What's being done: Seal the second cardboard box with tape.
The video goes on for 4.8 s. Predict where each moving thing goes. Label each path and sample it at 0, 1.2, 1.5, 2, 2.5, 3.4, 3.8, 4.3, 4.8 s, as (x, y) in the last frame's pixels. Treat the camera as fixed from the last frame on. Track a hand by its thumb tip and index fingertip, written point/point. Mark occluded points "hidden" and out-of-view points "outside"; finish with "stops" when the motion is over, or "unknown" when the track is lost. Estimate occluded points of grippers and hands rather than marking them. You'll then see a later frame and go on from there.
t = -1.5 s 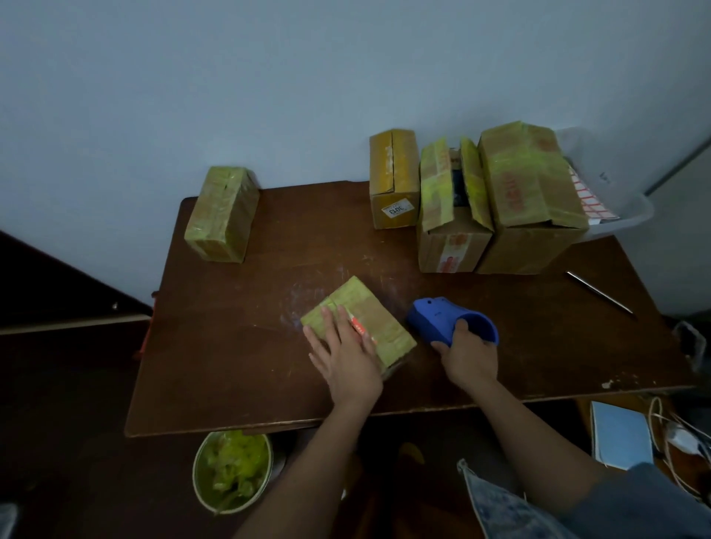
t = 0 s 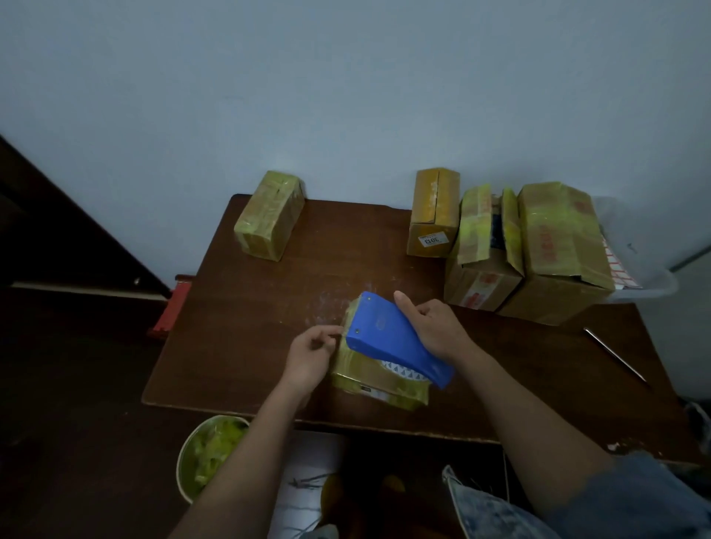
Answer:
blue tape dispenser: (396, 339) (388, 340) (391, 335) (402, 332) (411, 348) (417, 354) (425, 351) (434, 356) (434, 356)
left hand: (333, 341)/(345, 336) (325, 325)/(331, 327) (323, 318)/(329, 321) (336, 316)/(341, 319) (342, 316)/(347, 323) (330, 316)/(337, 320) (337, 318)/(343, 323) (335, 349)/(341, 351) (354, 348)/(352, 359)
right hand: (393, 293)/(419, 334) (369, 304)/(402, 337) (375, 303)/(402, 335) (390, 302)/(401, 332) (390, 321)/(416, 346) (401, 325)/(429, 354) (408, 325)/(432, 346) (410, 331)/(434, 353) (407, 331)/(433, 351)

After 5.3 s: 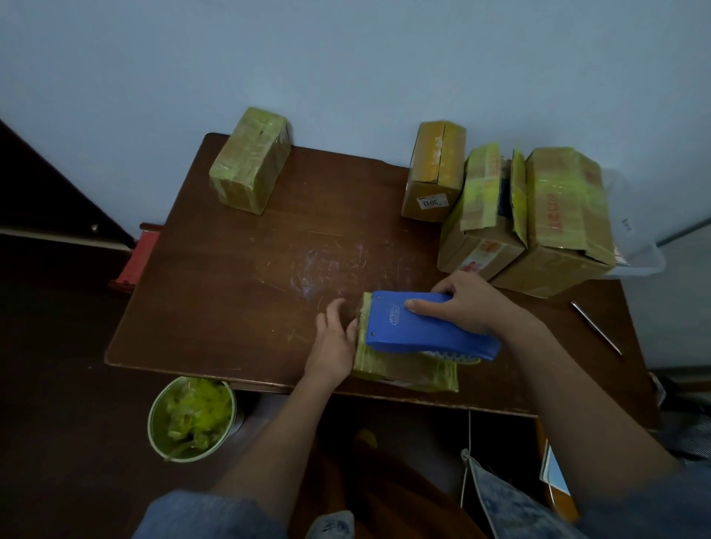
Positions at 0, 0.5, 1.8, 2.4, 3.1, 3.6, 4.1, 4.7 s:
small cardboard box with yellow tape and red label: (405, 348) (430, 357) (472, 344) (499, 346) (498, 337) (506, 342) (525, 344) (529, 331)
blue tape dispenser: (429, 326) (431, 327) (478, 339) (481, 340) (481, 343) (480, 343) (476, 345) (471, 349)
left hand: (355, 319)/(350, 305) (380, 388)/(376, 294) (355, 368)/(364, 279) (353, 368)/(362, 279) (362, 298)/(358, 277) (383, 302)/(354, 272) (390, 307)/(375, 269) (388, 302)/(371, 264)
right hand: (404, 298)/(433, 319) (403, 300)/(436, 318) (449, 318)/(465, 326) (454, 319)/(466, 328) (456, 319)/(465, 333) (456, 320)/(469, 335) (453, 321)/(467, 337) (461, 328)/(460, 341)

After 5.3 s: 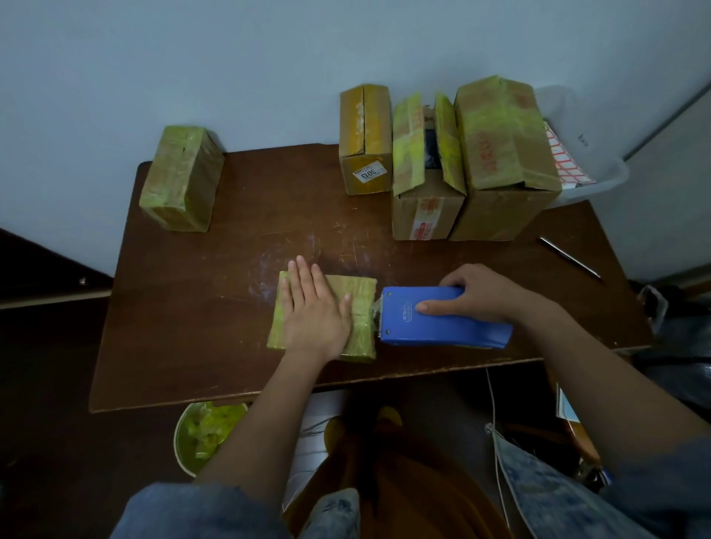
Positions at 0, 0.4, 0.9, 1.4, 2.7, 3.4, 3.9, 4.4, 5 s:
small cardboard box with yellow tape and red label: (324, 316) (324, 315) (325, 316) (323, 313) (324, 314) (323, 317) (324, 318) (325, 321) (307, 323)
blue tape dispenser: (443, 317) (448, 314) (472, 320) (478, 309) (439, 308) stops
left hand: (346, 287)/(311, 260) (366, 296)/(315, 259) (374, 300)/(322, 265) (372, 299)/(322, 265) (288, 293)/(268, 278) (270, 276)/(284, 305) (314, 292)/(311, 315) (259, 286)/(275, 292) (284, 286)/(286, 277)
right hand: (416, 302)/(435, 315) (422, 298)/(435, 312) (439, 304)/(460, 316) (428, 304)/(461, 292) (330, 333)/(371, 295) (365, 295)/(381, 304) (328, 311)/(372, 266) (353, 293)/(370, 293) (340, 307)/(348, 321)

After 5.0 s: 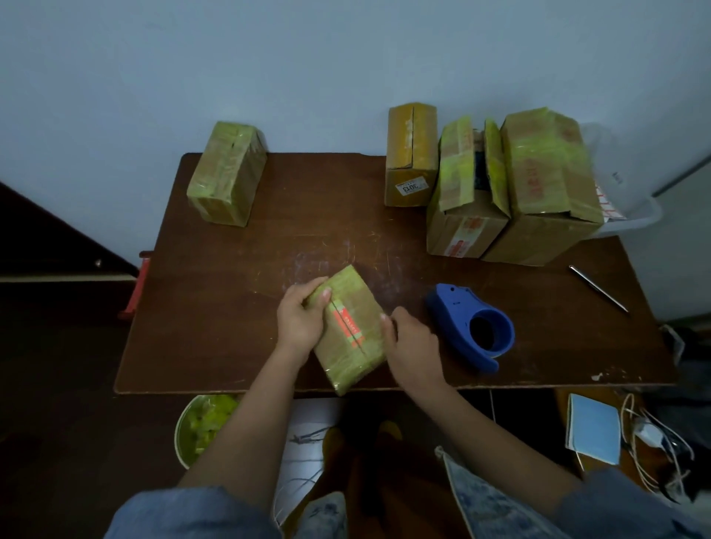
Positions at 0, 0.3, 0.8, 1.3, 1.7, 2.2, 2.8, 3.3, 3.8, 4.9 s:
small cardboard box with yellow tape and red label: (347, 327) (351, 310) (335, 289) (355, 289) (358, 287) (363, 285) stops
blue tape dispenser: (473, 325) (473, 325) (473, 325) (473, 325) (471, 317) (470, 322) (452, 330) (445, 354) (428, 353) (460, 347)
left hand: (326, 288)/(328, 280) (319, 276)/(306, 249) (303, 278)/(308, 280) (321, 267)/(293, 264) (348, 297)/(315, 292) (341, 289)/(314, 265) (392, 313)/(421, 295) (380, 337)/(393, 310) (360, 335)/(367, 324) (324, 316)/(326, 327)
right hand: (382, 314)/(386, 329) (382, 300)/(382, 305) (365, 290)/(366, 302) (419, 296)/(423, 305) (442, 325)/(467, 328) (453, 338)/(476, 325) (451, 350)/(456, 330) (435, 370)/(438, 353) (420, 370)/(422, 351) (435, 357)/(458, 347)

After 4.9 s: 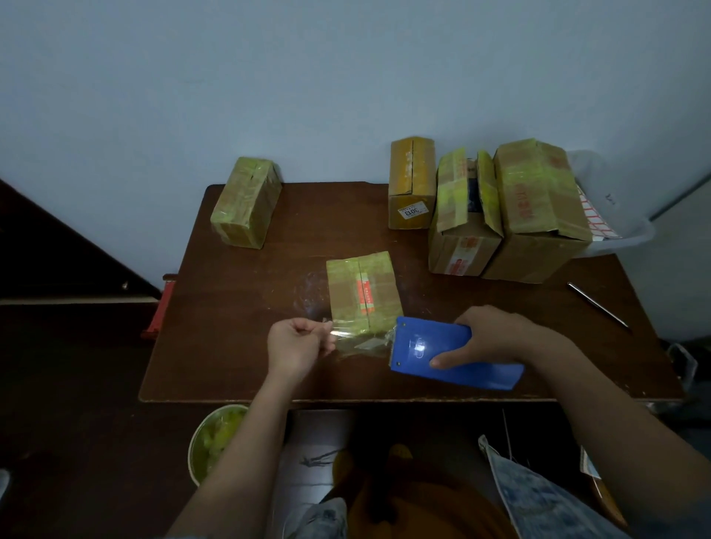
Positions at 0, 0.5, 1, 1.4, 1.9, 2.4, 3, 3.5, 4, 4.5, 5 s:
small cardboard box with yellow tape and red label: (364, 299) (364, 299) (364, 299) (364, 299) (364, 299) (364, 299) (365, 294) (369, 288) (375, 287) stops
blue tape dispenser: (453, 353) (463, 352) (458, 335) (447, 329) (439, 326) (437, 329) (440, 331) (446, 322) (470, 323) (502, 316) (473, 327)
left hand: (330, 326)/(331, 337) (345, 305)/(349, 319) (329, 326)/(331, 342) (322, 328)/(325, 344) (321, 331)/(322, 346) (327, 333)/(328, 346) (335, 321)/(348, 288) (374, 315)/(368, 283) (379, 316)/(369, 283) (386, 322)/(369, 282) (388, 322)/(370, 282)
right hand: (429, 361)/(453, 354) (440, 358)/(464, 352) (425, 344)/(453, 329) (416, 339)/(456, 311) (409, 339)/(446, 314) (406, 339)/(439, 324) (409, 340)/(440, 325) (421, 333)/(445, 323) (448, 335)/(464, 330) (471, 322)/(500, 315) (436, 326)/(474, 319)

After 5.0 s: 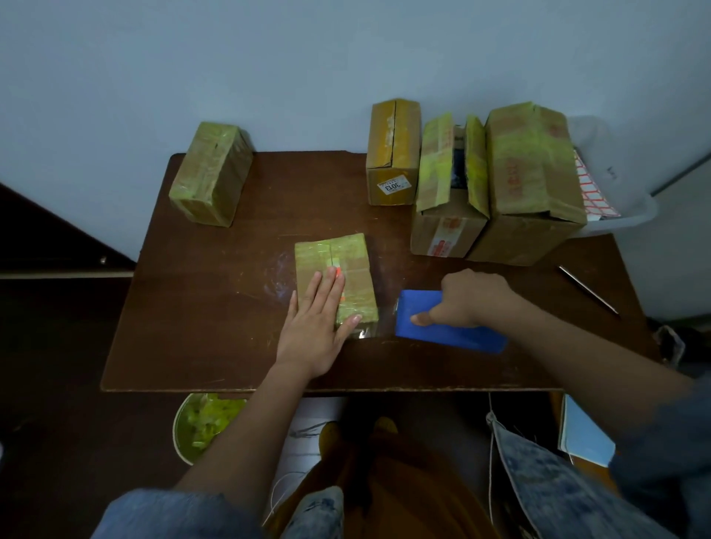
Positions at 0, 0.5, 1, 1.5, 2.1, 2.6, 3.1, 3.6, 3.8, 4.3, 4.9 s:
blue tape dispenser: (449, 320) (444, 303) (426, 319) (434, 323) stops
left hand: (358, 314)/(340, 269) (355, 310)/(332, 268) (317, 297)/(301, 259) (318, 301)/(319, 303) (319, 306)/(312, 300) (300, 312)/(296, 303) (323, 320)/(305, 278) (328, 329)/(311, 288) (328, 327)/(318, 290) (320, 339)/(296, 288) (285, 306)/(275, 286)
right hand: (410, 317)/(452, 310) (414, 306)/(441, 309) (414, 319)/(436, 312) (337, 299)/(357, 299) (344, 297)/(357, 299) (381, 296)/(376, 292) (351, 312)/(374, 274) (343, 324)/(363, 270) (350, 325)/(362, 270) (356, 329)/(360, 277) (373, 286)/(381, 260)

